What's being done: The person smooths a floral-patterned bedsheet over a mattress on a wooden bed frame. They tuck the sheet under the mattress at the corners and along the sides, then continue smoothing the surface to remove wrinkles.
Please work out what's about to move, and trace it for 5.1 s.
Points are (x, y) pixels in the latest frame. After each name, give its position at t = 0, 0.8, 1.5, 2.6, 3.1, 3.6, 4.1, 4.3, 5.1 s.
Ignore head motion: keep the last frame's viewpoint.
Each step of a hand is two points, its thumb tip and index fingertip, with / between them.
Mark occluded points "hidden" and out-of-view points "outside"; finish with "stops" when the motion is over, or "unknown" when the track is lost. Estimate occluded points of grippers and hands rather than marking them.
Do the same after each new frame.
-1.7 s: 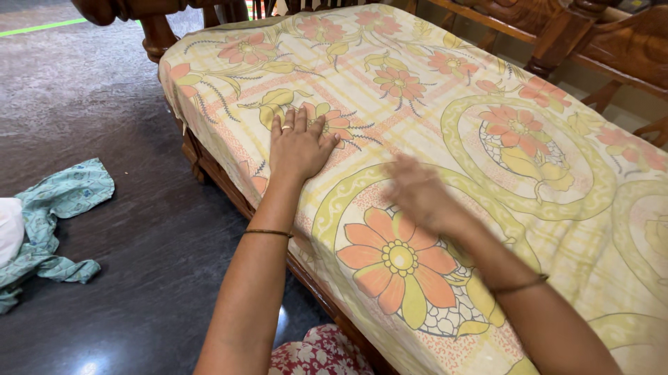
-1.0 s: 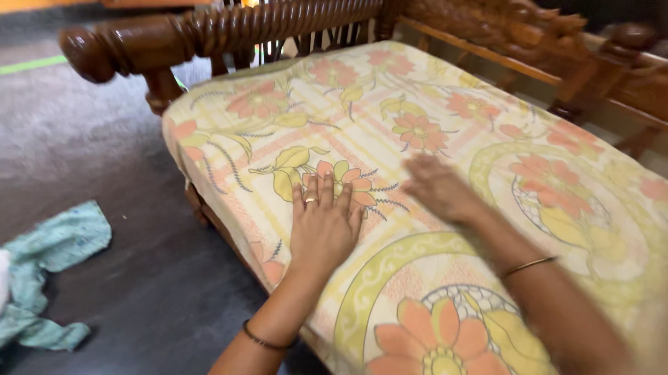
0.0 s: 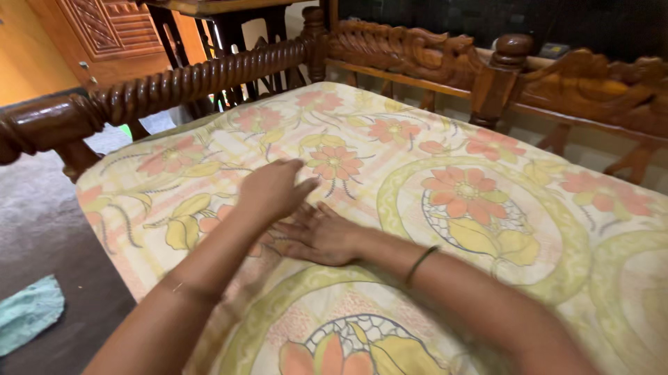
floral bedsheet: (360, 224) (362, 223) (351, 221) (337, 223) (346, 218) (347, 219) (346, 220) (345, 220) (349, 226)
left hand: (317, 182)/(303, 164) (352, 195)/(345, 174) (351, 206)/(346, 186) (343, 199)/(340, 190) (340, 197)/(341, 183) (340, 198)/(340, 184) (339, 198)/(339, 186) (339, 200)/(341, 187) (329, 192)/(322, 178)
right hand: (287, 255)/(276, 225) (424, 184)/(433, 168) (353, 221)/(351, 203) (347, 220)/(349, 199) (345, 222)/(348, 196) (346, 224)/(347, 199) (347, 221)/(347, 197) (346, 223)/(348, 199) (411, 180)/(427, 169)

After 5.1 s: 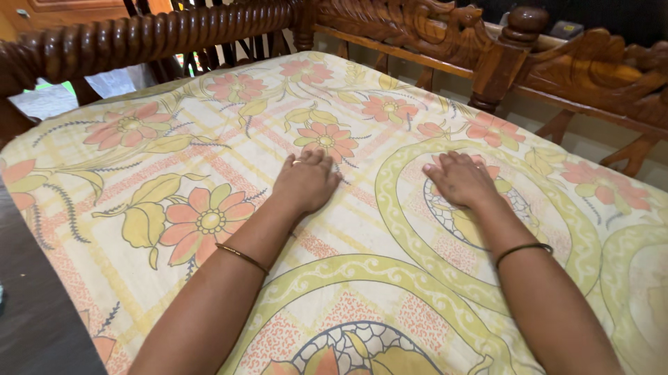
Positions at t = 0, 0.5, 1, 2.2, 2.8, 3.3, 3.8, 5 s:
floral bedsheet: (355, 210) (355, 212) (381, 212) (419, 230) (418, 236) (422, 232) (409, 223) (410, 223)
left hand: (336, 174)/(328, 157) (317, 164)/(303, 148) (341, 149)/(329, 128) (418, 188)/(399, 148) (397, 195)/(388, 157) (403, 187)/(394, 158) (408, 205)/(396, 165) (405, 207)/(385, 163)
right hand: (425, 164)/(440, 153) (329, 252)/(317, 214) (486, 169)/(500, 156) (371, 226)/(364, 203) (519, 173)/(538, 162) (380, 191)/(370, 184) (464, 169)/(473, 153) (396, 198)/(392, 169)

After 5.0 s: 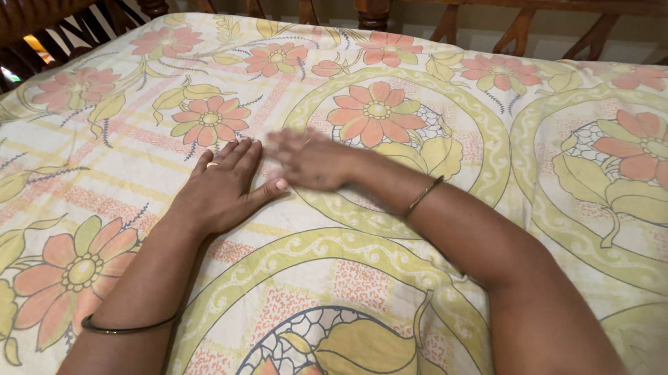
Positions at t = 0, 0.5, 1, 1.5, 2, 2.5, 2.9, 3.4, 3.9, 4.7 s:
left hand: (283, 186)/(253, 144) (268, 165)/(251, 129) (280, 170)/(255, 136) (282, 170)/(257, 137) (275, 168)/(246, 136) (274, 167)/(248, 141) (269, 168)/(242, 146) (273, 169)/(244, 136) (272, 170)/(242, 143) (270, 173)/(243, 146)
right hand: (275, 179)/(266, 146) (331, 131)/(345, 101) (299, 142)/(305, 110) (310, 136)/(322, 123) (381, 111)/(397, 86) (273, 197)/(266, 163) (395, 101)/(413, 79) (259, 217)/(248, 184) (370, 108)/(384, 85) (368, 101)/(383, 79)

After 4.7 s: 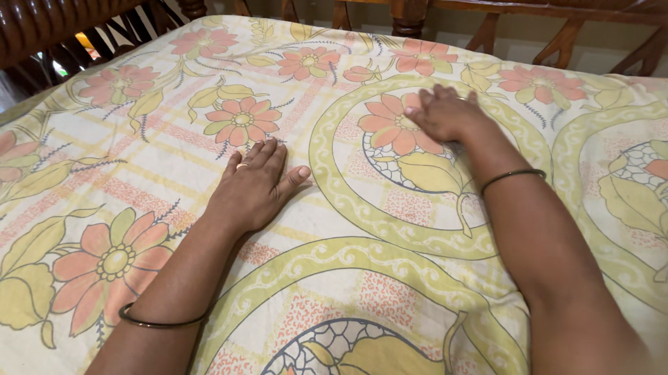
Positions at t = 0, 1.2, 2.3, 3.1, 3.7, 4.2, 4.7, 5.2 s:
floral bedsheet: (324, 200) (308, 203) (308, 203) (307, 199) stops
left hand: (306, 172)/(278, 144) (302, 166)/(274, 131) (311, 186)/(282, 150) (313, 151)/(276, 110) (295, 148)/(265, 125) (292, 155)/(269, 135) (290, 138)/(270, 115) (365, 228)/(361, 179)
right hand: (405, 109)/(421, 88) (285, 215)/(274, 178) (352, 136)/(358, 111) (336, 143)/(338, 118) (282, 230)/(272, 200) (384, 113)/(396, 90) (285, 224)/(267, 187) (363, 126)/(366, 101)

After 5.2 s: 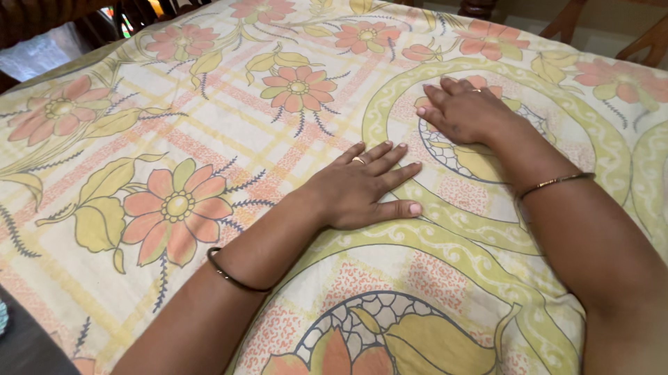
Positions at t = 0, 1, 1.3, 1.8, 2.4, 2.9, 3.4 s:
left hand: (416, 215)/(415, 165) (419, 200)/(404, 153) (311, 124)/(283, 103) (439, 245)/(441, 184) (308, 123)/(269, 101) (451, 253)/(458, 199) (295, 118)/(263, 77)

